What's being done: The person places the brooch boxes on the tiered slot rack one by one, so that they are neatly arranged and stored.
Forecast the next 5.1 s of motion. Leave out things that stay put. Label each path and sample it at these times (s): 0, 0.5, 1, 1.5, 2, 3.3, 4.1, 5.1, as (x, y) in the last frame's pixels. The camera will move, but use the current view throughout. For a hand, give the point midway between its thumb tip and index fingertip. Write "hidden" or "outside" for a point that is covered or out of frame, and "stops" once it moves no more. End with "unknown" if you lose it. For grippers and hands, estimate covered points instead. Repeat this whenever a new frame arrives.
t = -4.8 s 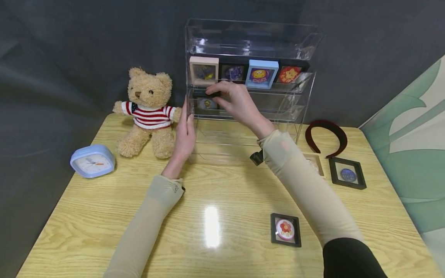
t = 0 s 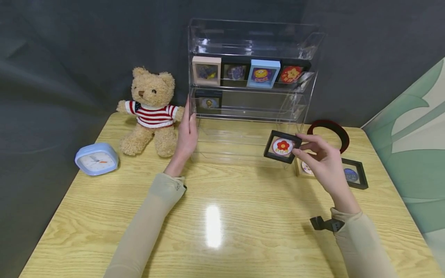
black brooch box with red flower on white badge: (282, 147) (264, 108) (244, 94) (237, 102) stops
right hand: (300, 144) (282, 102) (260, 88) (250, 97) (251, 98) (356, 155) (364, 171) (367, 170)

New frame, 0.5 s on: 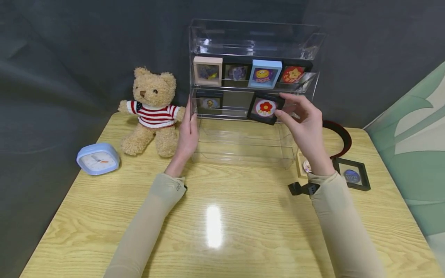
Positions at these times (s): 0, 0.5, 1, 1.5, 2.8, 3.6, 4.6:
black brooch box with red flower on white badge: (265, 108) (246, 95) (238, 103) stops
right hand: (283, 102) (261, 89) (252, 97) (253, 99) (358, 156) (367, 172) (369, 171)

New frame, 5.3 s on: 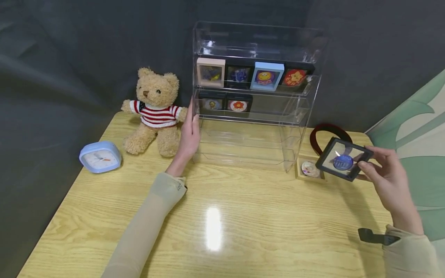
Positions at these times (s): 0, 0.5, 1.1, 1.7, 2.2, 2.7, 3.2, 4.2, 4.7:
larger black brooch box with dark blue badge: (343, 160) (298, 142) (246, 124) (225, 125) (216, 129) stops
right hand: (368, 156) (323, 131) (265, 117) (238, 120) (231, 124) (234, 124) (269, 141) (330, 162) (327, 168)

